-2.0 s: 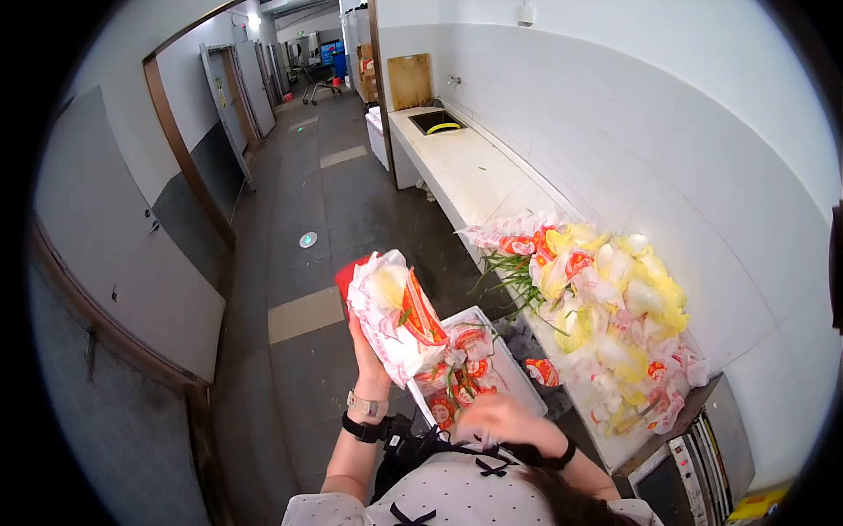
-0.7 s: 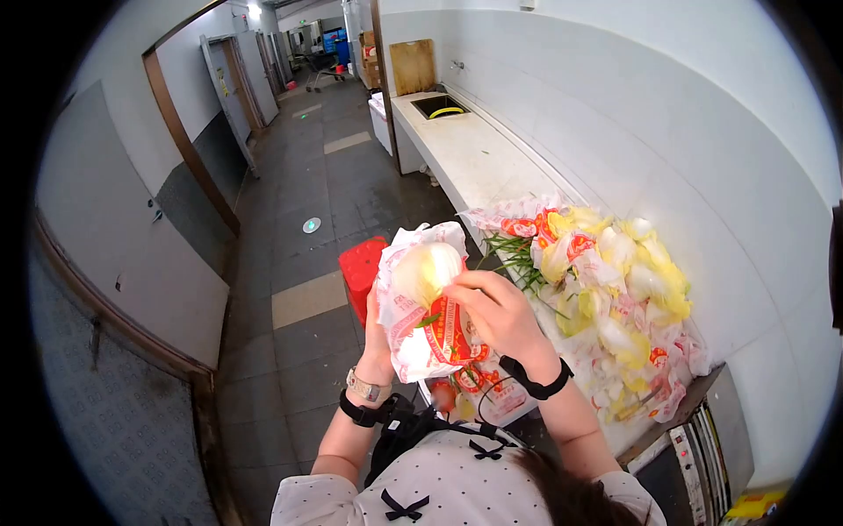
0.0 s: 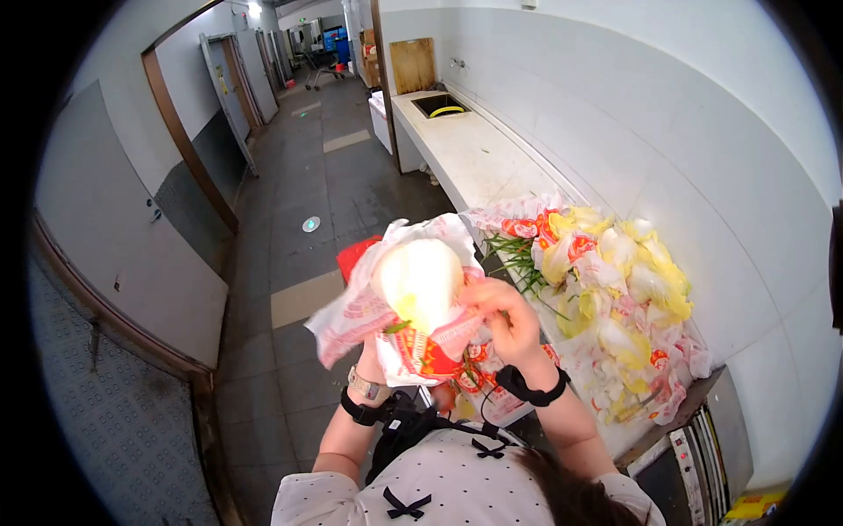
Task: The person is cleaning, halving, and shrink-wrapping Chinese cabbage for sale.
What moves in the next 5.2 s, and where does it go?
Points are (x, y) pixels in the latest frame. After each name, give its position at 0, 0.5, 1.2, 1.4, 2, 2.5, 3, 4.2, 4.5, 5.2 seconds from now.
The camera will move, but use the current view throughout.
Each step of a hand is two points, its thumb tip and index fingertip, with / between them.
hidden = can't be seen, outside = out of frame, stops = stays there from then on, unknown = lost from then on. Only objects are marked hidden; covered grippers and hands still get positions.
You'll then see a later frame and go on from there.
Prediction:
Chinese cabbage head: (420, 292) (418, 300) (467, 329) (470, 339) (499, 349) (501, 334) (523, 330) (548, 318) (524, 315) (531, 335)
red and white printed wrapper: (408, 322) (394, 325) (446, 326) (465, 335) (495, 346) (499, 336) (504, 329) (519, 318) (507, 317) (448, 303)
left hand: (367, 300)/(409, 284) (384, 305)/(417, 290) (415, 298)/(440, 295) (438, 307)/(453, 293) (464, 316)/(474, 305) (473, 315)/(477, 275) (441, 323)/(447, 323) (468, 324)/(464, 276) (477, 324)/(480, 323) (431, 252)/(432, 252)
right hand: (480, 310)/(480, 309) (484, 299)/(483, 290) (481, 329)/(490, 287) (489, 346)/(499, 295) (514, 343)/(528, 297) (517, 341)/(535, 303) (561, 323)/(541, 307) (593, 330)/(573, 307) (573, 317)/(545, 296) (577, 330)/(553, 314)

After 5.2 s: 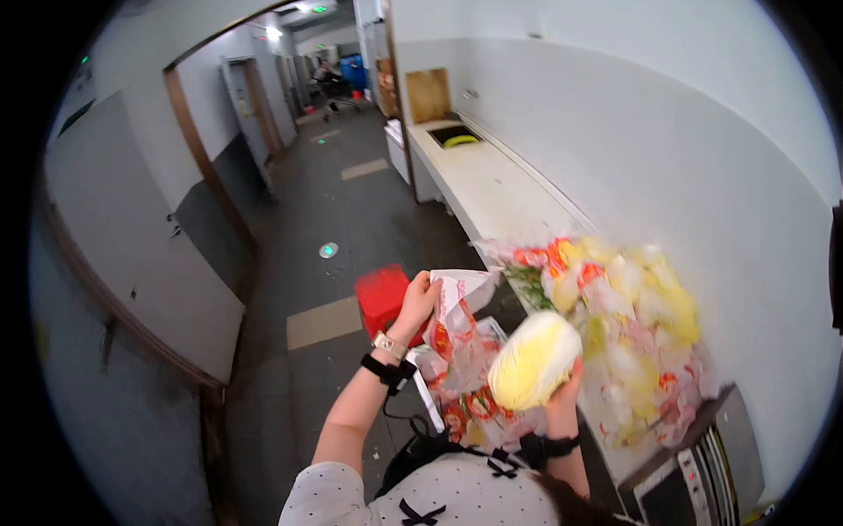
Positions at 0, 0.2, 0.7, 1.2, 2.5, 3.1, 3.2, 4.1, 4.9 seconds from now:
Chinese cabbage head: (535, 360) (549, 352) (557, 337) (481, 327) (459, 312) (482, 325) (485, 327) (457, 343) (428, 345)
red and white printed wrapper: (456, 329) (464, 356) (465, 393) stops
left hand: (440, 281)/(442, 281) (476, 326)/(473, 311) (465, 288)/(513, 327) (436, 336)/(467, 312) (407, 322)/(452, 293) (458, 354)/(465, 314) (463, 344)/(464, 314) (427, 358)/(455, 336) (414, 346)/(433, 340)
right hand: (579, 355)/(557, 340) (596, 351)/(574, 334) (550, 378)/(603, 330) (524, 366)/(533, 346) (513, 372)/(561, 321) (481, 361)/(527, 303) (482, 357)/(527, 301) (468, 365)/(502, 306) (430, 304)/(426, 302)

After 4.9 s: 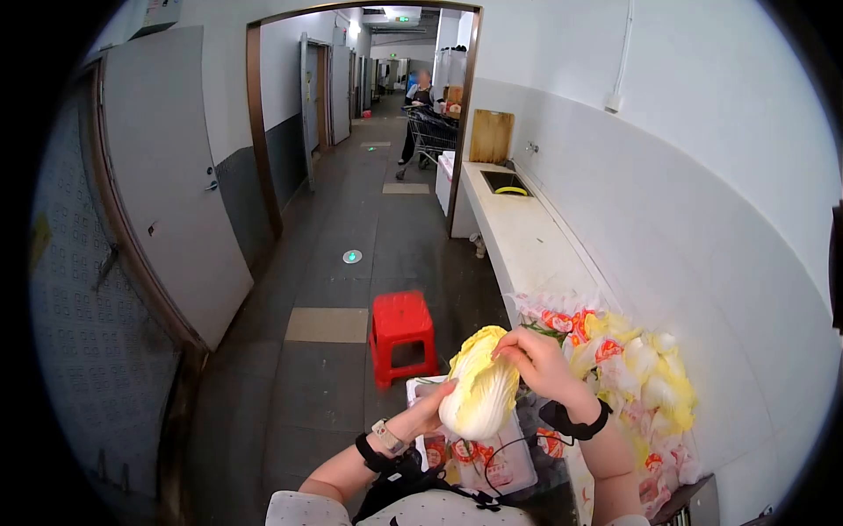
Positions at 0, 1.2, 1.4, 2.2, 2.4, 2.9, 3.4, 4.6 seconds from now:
Chinese cabbage head: (479, 385) (484, 396) (486, 392) (540, 397) (543, 400) (557, 411) (585, 413) (551, 361)
left hand: (458, 382)/(472, 379) (460, 385)/(475, 386) (458, 384)/(477, 382) (541, 338)/(551, 326) (557, 346)/(564, 342) (563, 357)/(574, 343) (569, 402)/(590, 358) (525, 383)/(521, 339)
right hand: (505, 350)/(501, 348) (503, 395)/(496, 382) (513, 384)/(559, 334) (562, 404)/(529, 378) (563, 410)/(530, 386) (567, 411)/(539, 392) (569, 415)/(557, 405) (544, 393)/(588, 368)

